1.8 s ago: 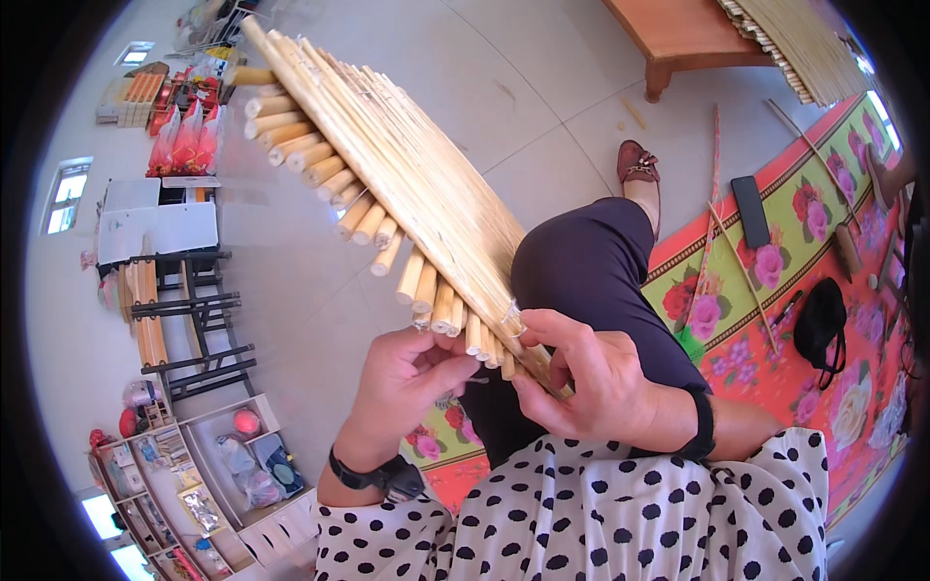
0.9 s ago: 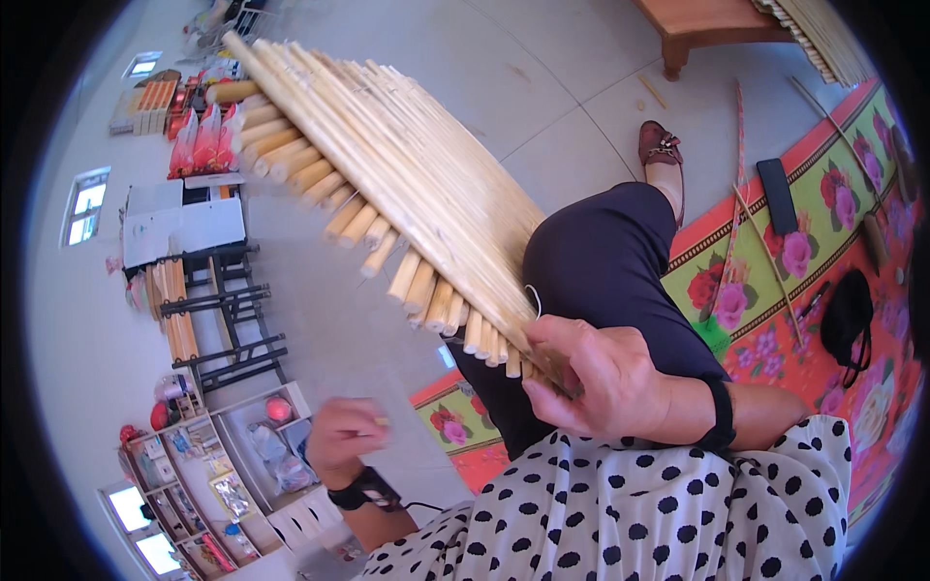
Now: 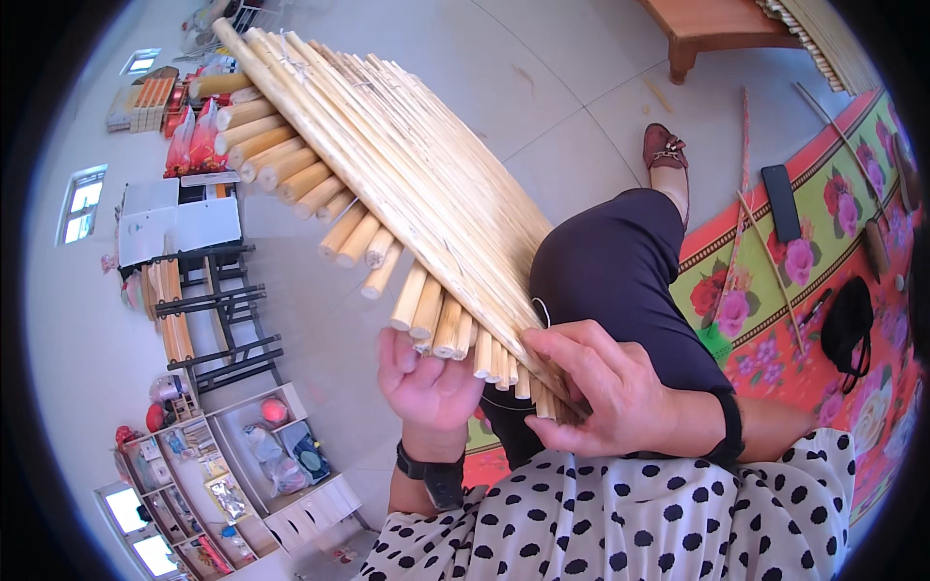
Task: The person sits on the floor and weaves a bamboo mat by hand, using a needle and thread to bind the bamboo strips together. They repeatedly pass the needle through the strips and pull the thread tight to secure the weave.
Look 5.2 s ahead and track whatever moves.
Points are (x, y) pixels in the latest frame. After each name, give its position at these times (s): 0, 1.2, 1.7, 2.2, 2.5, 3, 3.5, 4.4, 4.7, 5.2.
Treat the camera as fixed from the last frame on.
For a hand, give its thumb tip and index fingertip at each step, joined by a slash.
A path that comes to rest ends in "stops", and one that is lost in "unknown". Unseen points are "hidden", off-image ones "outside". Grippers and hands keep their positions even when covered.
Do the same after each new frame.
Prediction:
bamboo stick mat: (407, 203) (393, 227) (397, 226) (387, 220) (450, 201) (484, 171) (495, 176) (490, 205) (493, 202) (488, 190)
needle with white thread: (501, 402) hidden hidden hidden (511, 334) (506, 294) (502, 256) (454, 318) (489, 341) (557, 318)
left hand: (377, 339)/(415, 304) (327, 361)/(385, 293) (328, 372)/(386, 302) (359, 369)/(388, 307) (431, 331)/(438, 363) (453, 327)/(466, 362) (409, 283)/(434, 279) (375, 331)/(366, 335) (394, 308)/(383, 308) (551, 375)/(545, 367)
right hand: (536, 416)/(534, 333) (526, 432)/(508, 375) (526, 430)/(508, 379) (538, 433)/(517, 345) (512, 380)/(531, 289) (575, 316)/(571, 279) (576, 284)/(586, 258) (559, 283)/(593, 281) (561, 284)/(587, 278) (575, 283)/(586, 267)

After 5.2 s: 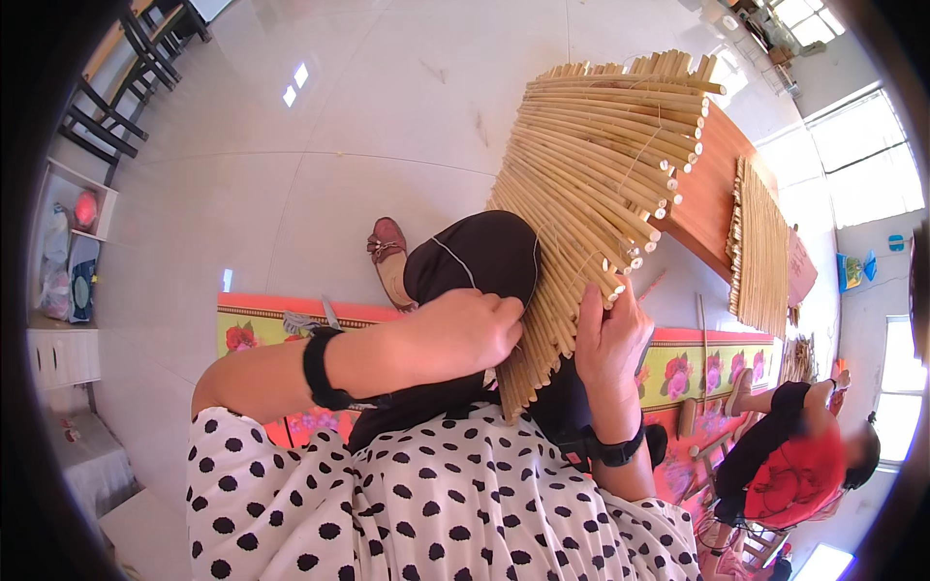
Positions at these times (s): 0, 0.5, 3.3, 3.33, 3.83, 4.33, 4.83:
needle with white thread: (526, 302) (306, 190) hidden hidden hidden (562, 274) (576, 299)
left hand: (496, 341)/(496, 332) (208, 163)/(232, 132) unknown
right hand: (590, 284)/(598, 280) (599, 294)/(612, 276) (541, 288)/(567, 287) (542, 288)/(568, 287) (558, 295)/(579, 288) (592, 319)/(605, 299) (599, 324)/(613, 301)

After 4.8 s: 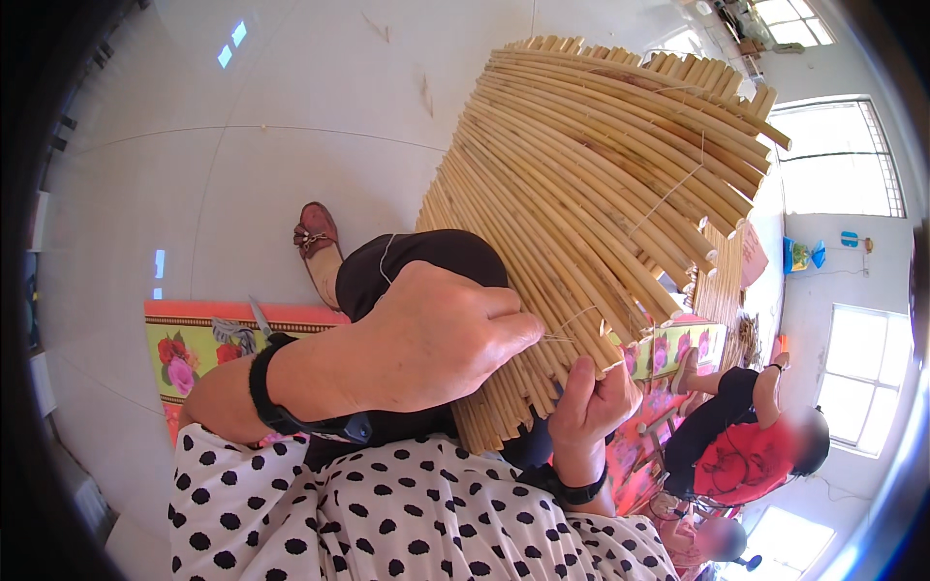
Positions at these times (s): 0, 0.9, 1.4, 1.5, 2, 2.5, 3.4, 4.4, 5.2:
bamboo stick mat: (589, 203) (587, 204) (586, 207) (586, 207) (559, 192) (512, 139) (528, 141) (519, 131) (534, 130)
needle with white thread: (552, 338) (555, 340) (557, 340) (553, 339) (487, 331) hidden hidden hidden hidden
left hand: (508, 346)/(530, 331) (509, 347)/(524, 333) (503, 346)/(528, 332) (499, 342)/(525, 330) (452, 327)/(479, 321) (330, 317)/(334, 279) (323, 314)/(340, 267) (408, 295)/(428, 263) (410, 300)/(413, 291)
right hand: (574, 358)/(589, 331) (573, 359)/(587, 332) (568, 358)/(586, 333) (564, 356)/(579, 335) (520, 367)/(550, 319) (485, 363)/(516, 313) (489, 376)/(524, 327) (485, 397)/(527, 319) (489, 383)/(543, 310)

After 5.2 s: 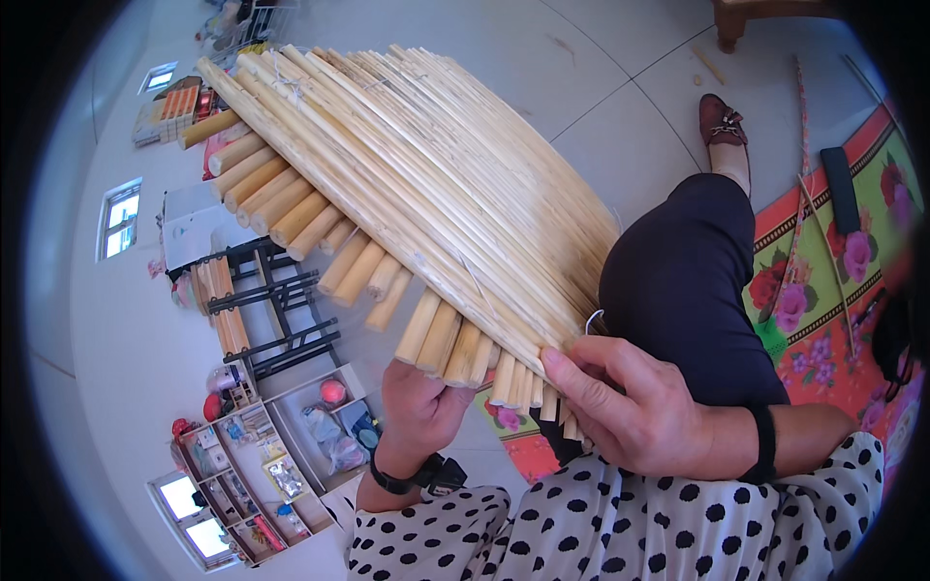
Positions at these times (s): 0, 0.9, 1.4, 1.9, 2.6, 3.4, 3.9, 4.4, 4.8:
bamboo stick mat: (421, 218) (418, 210) (427, 208) (459, 210) (483, 193) (504, 169) (552, 158) (557, 145) (558, 142)
needle with white thread: hidden hidden hidden (531, 365) hidden hidden (538, 371) (574, 351) (561, 347)
left hand: (480, 370)/(474, 366) (476, 367)/(472, 360) (487, 368)/(481, 352) (512, 363)/(500, 358) (538, 356)/(517, 351) (560, 370)/(528, 366) (515, 378)/(493, 377) (547, 374)/(553, 334) (548, 359)/(535, 345)
right hand: (578, 407)/(545, 348) (576, 403)/(542, 350) (577, 393)/(548, 346) (568, 415)/(570, 343) (578, 369)/(594, 340) (602, 370)/(614, 344) (650, 332)/(661, 317) (674, 330)/(686, 300) (674, 335)/(683, 295)

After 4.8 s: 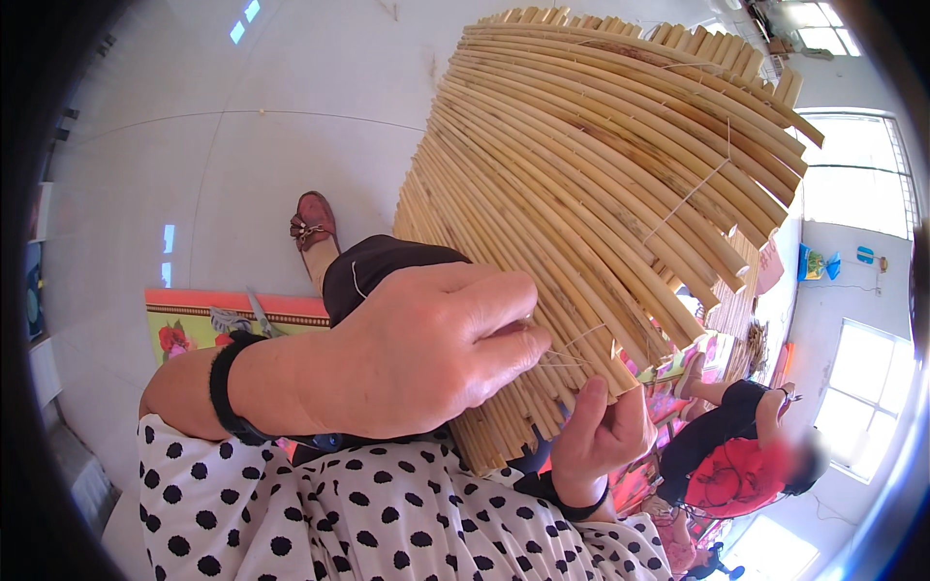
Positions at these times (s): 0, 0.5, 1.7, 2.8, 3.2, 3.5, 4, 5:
bamboo stick mat: (596, 203) (601, 203) (594, 198) (506, 152) (519, 150) (524, 152) (529, 155) (586, 209)
needle with white thread: (559, 359) (563, 362) (559, 364) hidden hidden hidden hidden (467, 348)
left hand: (503, 361)/(508, 344) (502, 370)/(509, 353) (512, 373)/(526, 360) (382, 362)/(402, 343) (408, 349)/(392, 332) (389, 357)/(393, 314) (391, 371)/(393, 321) (424, 353)/(446, 346)
right hand: (584, 377)/(599, 354) (582, 376)/(595, 357) (571, 380)/(589, 369) (471, 427)/(523, 355) (478, 430)/(523, 357) (481, 426)/(526, 355) (485, 431)/(529, 355) (552, 358)/(576, 343)

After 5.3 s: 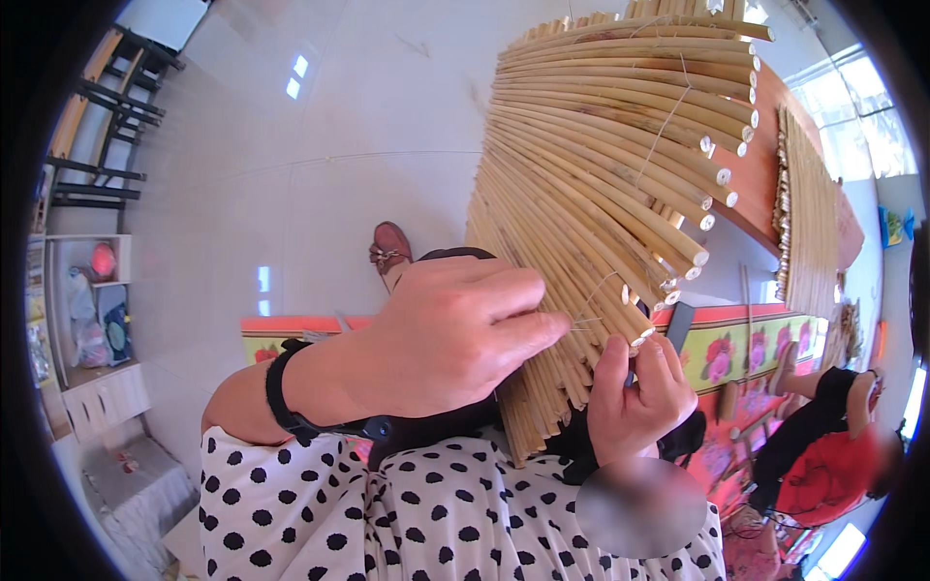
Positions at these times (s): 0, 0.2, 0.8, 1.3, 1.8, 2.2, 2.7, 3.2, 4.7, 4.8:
bamboo stick mat: (603, 189) (596, 177) (602, 171) (602, 171) (603, 170) (586, 167) (405, 158) (396, 196) (405, 182) (409, 181)
left hand: (528, 337)/(551, 323) (536, 332)/(561, 317) (549, 327)/(563, 313) (552, 331)/(564, 317) (560, 326)/(550, 323) (547, 331)/(549, 325) (388, 347)/(404, 323) (332, 369)/(353, 334) (354, 370)/(349, 348) (361, 356)/(369, 340)
right hand: (610, 337)/(622, 329) (610, 339)/(623, 330) (621, 342)/(629, 355) (618, 347)/(629, 330) (613, 345)/(625, 338) (590, 353)/(607, 340) (461, 397)/(489, 342) (446, 414)/(463, 356) (460, 414)/(474, 355) (461, 413)/(475, 354)

